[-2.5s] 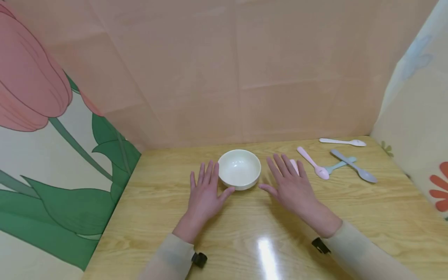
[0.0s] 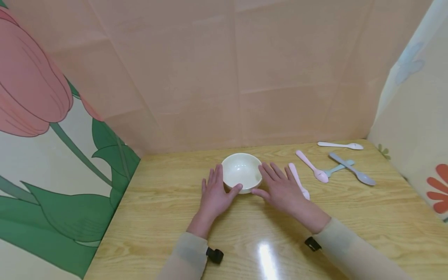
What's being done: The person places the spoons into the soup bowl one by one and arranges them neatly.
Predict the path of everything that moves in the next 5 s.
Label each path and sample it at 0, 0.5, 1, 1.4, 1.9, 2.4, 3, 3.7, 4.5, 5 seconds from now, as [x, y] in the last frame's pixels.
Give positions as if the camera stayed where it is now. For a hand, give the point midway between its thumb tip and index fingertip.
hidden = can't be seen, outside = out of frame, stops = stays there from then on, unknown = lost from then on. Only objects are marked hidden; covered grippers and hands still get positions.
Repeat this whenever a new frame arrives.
pink plastic spoon: [299, 182] [299, 182] [299, 182] [299, 182] [299, 182] [299, 182] [299, 182] [292, 183] [290, 180] [290, 180]
right hand: [266, 179] [268, 178] [280, 173] [290, 168] [298, 166] [300, 170] [300, 175] [301, 174] [303, 174] [301, 166]

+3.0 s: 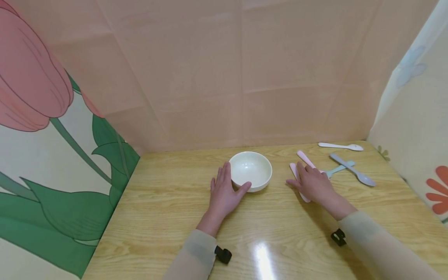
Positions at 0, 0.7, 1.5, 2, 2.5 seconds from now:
pink plastic spoon: [298, 181] [298, 181] [297, 178] [298, 178] [293, 170]
right hand: [302, 175] [303, 174] [305, 174] [303, 166] [299, 156]

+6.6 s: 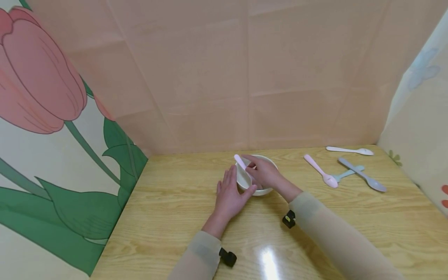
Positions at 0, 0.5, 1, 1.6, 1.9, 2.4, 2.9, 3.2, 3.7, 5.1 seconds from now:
right hand: [252, 162] [256, 156] [266, 149] [281, 147] [291, 147] [304, 146] [313, 147] [318, 148] [324, 151] [327, 164]

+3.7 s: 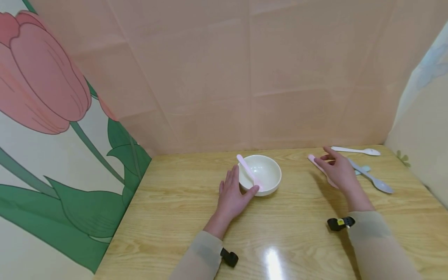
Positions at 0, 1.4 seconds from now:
right hand: [328, 151] [331, 164]

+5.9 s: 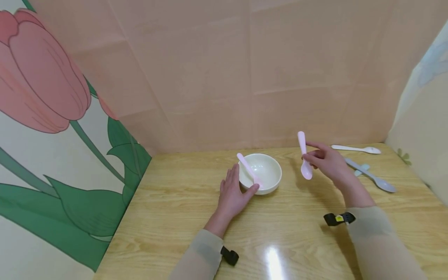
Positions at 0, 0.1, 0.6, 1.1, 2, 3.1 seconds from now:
pink plastic spoon: [305, 156] [302, 155] [285, 154] [272, 157] [261, 162] [255, 168]
right hand: [311, 148] [309, 148] [292, 148] [278, 151] [267, 157] [261, 161]

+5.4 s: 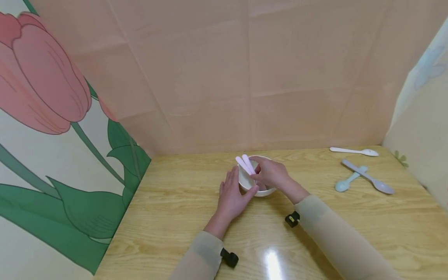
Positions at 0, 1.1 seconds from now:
right hand: [258, 168] [264, 159]

